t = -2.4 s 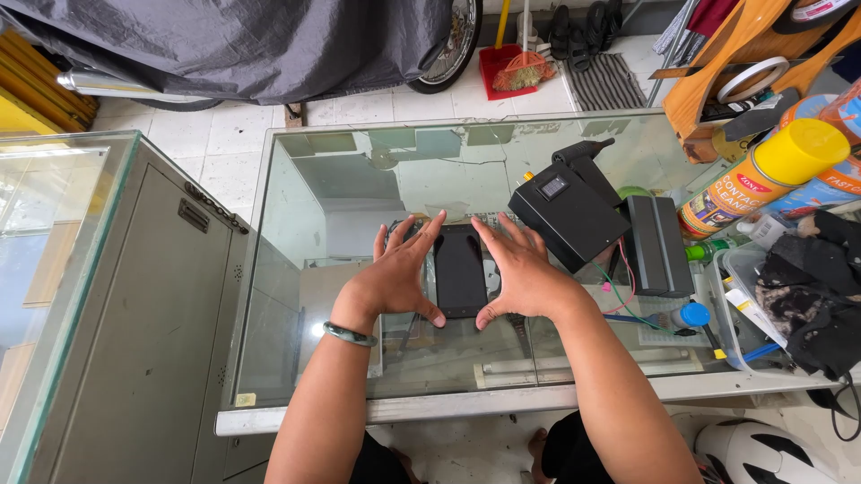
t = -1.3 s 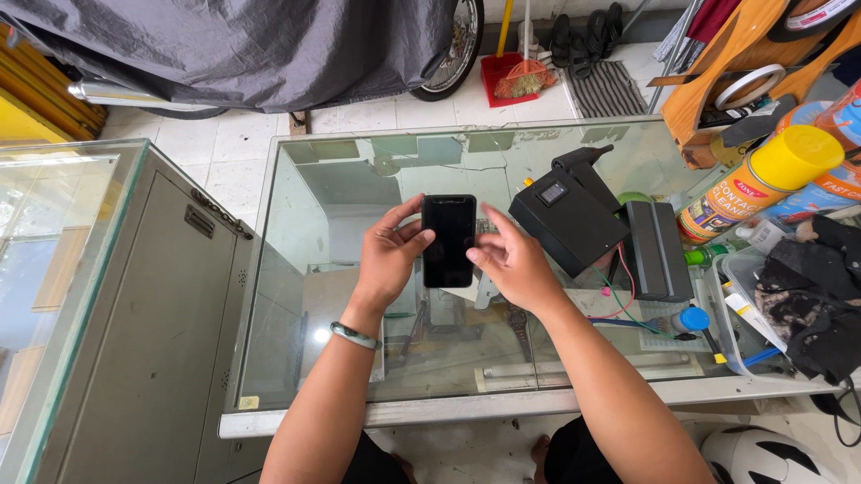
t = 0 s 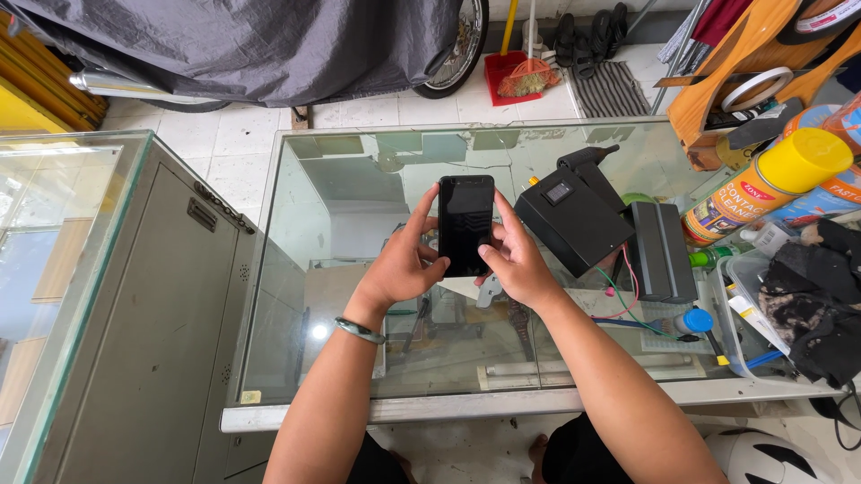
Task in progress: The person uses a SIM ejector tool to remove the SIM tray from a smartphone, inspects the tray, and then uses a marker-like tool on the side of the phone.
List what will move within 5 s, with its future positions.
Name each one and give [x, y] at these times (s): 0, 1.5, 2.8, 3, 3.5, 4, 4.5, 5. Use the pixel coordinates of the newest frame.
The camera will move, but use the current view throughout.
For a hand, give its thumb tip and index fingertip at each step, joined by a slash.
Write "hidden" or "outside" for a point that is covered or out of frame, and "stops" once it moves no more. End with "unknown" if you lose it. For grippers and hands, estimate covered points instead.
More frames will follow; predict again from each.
black OPPO smartphone: [465, 226] [458, 227] [464, 223] [471, 229] [484, 255] [465, 227] [468, 234] [478, 254]
left hand: [442, 264]/[433, 184] [459, 242]/[450, 201] [436, 234]/[443, 197] [443, 238]/[453, 201] [459, 259]/[475, 225] [438, 236]/[446, 201] [438, 239]/[450, 203] [442, 223]/[491, 216]
right hand: [482, 248]/[494, 189] [466, 255]/[465, 209] [460, 254]/[491, 198] [461, 259]/[518, 187] [507, 213]/[507, 201] [456, 266]/[498, 194] [441, 274]/[503, 190] [521, 209]/[524, 213]

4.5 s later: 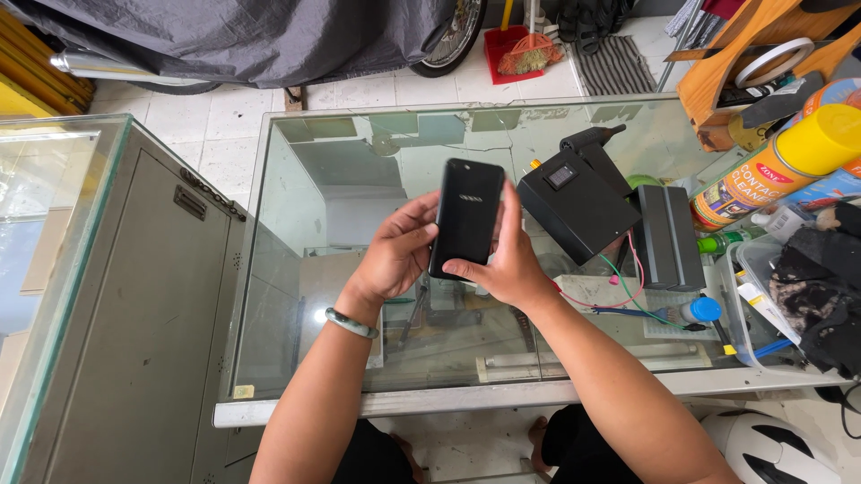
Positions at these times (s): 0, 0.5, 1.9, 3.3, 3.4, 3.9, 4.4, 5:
black OPPO smartphone: [467, 221] [477, 242] [469, 211] [473, 222] [472, 221] [475, 222] [499, 236] [492, 237]
left hand: [436, 227]/[448, 189] [439, 210]/[491, 201] [368, 194]/[458, 188] [458, 226]/[451, 219] [454, 222]/[448, 216] [458, 226]/[452, 217] [479, 244]/[472, 236] [478, 243]/[469, 237]
right hand: [439, 263]/[504, 173] [523, 194]/[526, 198] [414, 299]/[416, 219] [493, 215]/[486, 207] [490, 217]/[483, 209] [487, 227]/[486, 194] [483, 245]/[522, 230] [542, 221]/[512, 228]

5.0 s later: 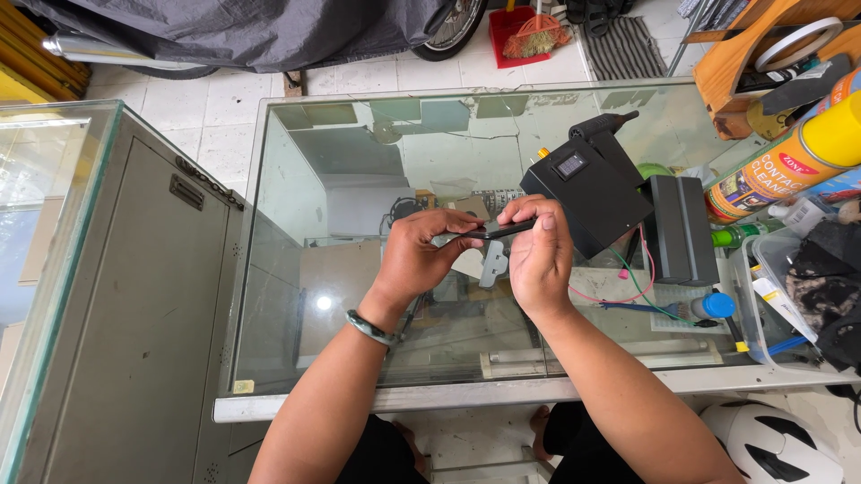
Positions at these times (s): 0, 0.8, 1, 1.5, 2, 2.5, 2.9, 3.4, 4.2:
black OPPO smartphone: [498, 231] [470, 213] [473, 209] [453, 206] [462, 231] [487, 286] [468, 251] [473, 262] [441, 224]
left hand: [483, 237]/[474, 231] [447, 227]/[422, 192] [443, 218]/[432, 216] [409, 193]/[420, 168] [389, 187]/[478, 177] [442, 218]/[528, 229] [416, 194]/[488, 190] [413, 205]/[504, 206] [380, 184]/[444, 158]
right hand: [552, 215]/[520, 222] [503, 207]/[503, 206] [511, 203]/[510, 201] [482, 222]/[472, 224] [425, 320]/[406, 234] [492, 197]/[552, 135] [516, 211]/[542, 161] [472, 212]/[504, 150] [513, 201]/[519, 170]

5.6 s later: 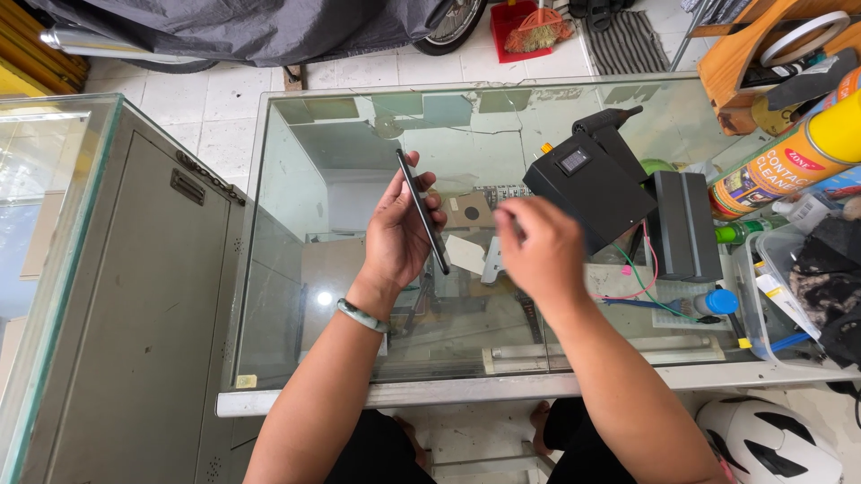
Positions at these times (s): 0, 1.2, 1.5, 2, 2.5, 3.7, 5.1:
black OPPO smartphone: [422, 212] [430, 210] [437, 226] [477, 250] [482, 254] stops
white-handled SIM ejector tool: hidden [515, 187] [514, 184] [506, 217] [497, 218] [492, 220] [485, 222]
left hand: [410, 184]/[416, 155] [408, 180]/[425, 166] [404, 184]/[426, 162] [457, 201]/[463, 172] [466, 202]/[475, 177] [466, 205]/[473, 181] [466, 212]/[470, 190]
right hand: [497, 214]/[498, 206] [519, 189]/[525, 184] [517, 193]/[521, 179] [510, 220]/[510, 205] [498, 216]/[496, 207] [498, 218]/[492, 211] [495, 222]/[488, 217]

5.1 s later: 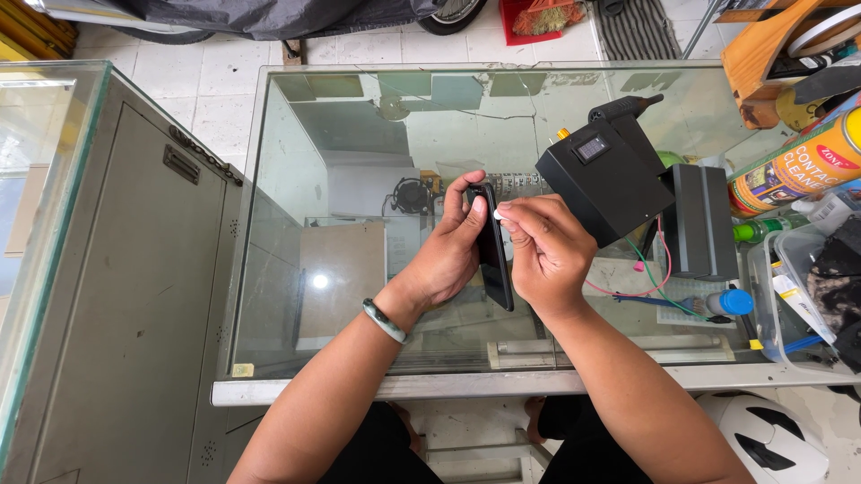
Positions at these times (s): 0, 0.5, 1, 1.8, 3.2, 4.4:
black OPPO smartphone: [492, 247] [495, 248] [494, 249] [480, 238] [483, 240] [468, 224]
white-handled SIM ejector tool: [499, 214] [500, 214] [509, 214] [520, 187] hidden hidden
left hand: [476, 201]/[480, 178] [475, 205]/[479, 185] [475, 199]/[481, 180] [465, 188]/[473, 162] [468, 191]/[476, 165] [479, 194]/[457, 149]
right hand: [510, 215]/[502, 209] [507, 215]/[501, 210] [516, 215]/[511, 207] [527, 190]/[533, 185] [527, 187]/[528, 193] [502, 198]/[501, 197]

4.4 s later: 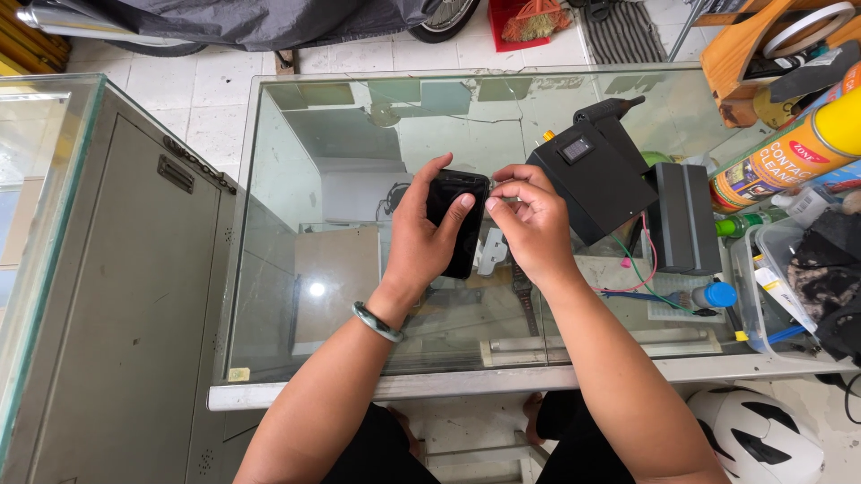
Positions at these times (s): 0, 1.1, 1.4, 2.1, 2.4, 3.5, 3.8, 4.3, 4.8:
black OPPO smartphone: [459, 225] [464, 228] [464, 229] [441, 213] [438, 214] [450, 271] stops
small silver SIM tray: hidden [496, 190] [499, 190] [515, 183] [512, 182] [530, 181] [510, 192] [500, 210] [492, 203]
left hand: [468, 195]/[447, 152] [458, 198]/[456, 164] [458, 199]/[457, 166] [429, 187]/[422, 156] [426, 185]/[424, 156] [440, 221]/[440, 218] [480, 218]/[477, 189] [486, 219]/[489, 196] [482, 215]/[481, 194]
right hand: [491, 199]/[490, 198] [498, 196]/[496, 197] [500, 197]/[498, 199] [534, 186]/[532, 187] [534, 185]/[530, 182] [548, 183]/[544, 181] [530, 194]/[528, 191] [517, 209]/[514, 205] [573, 217]/[566, 208]

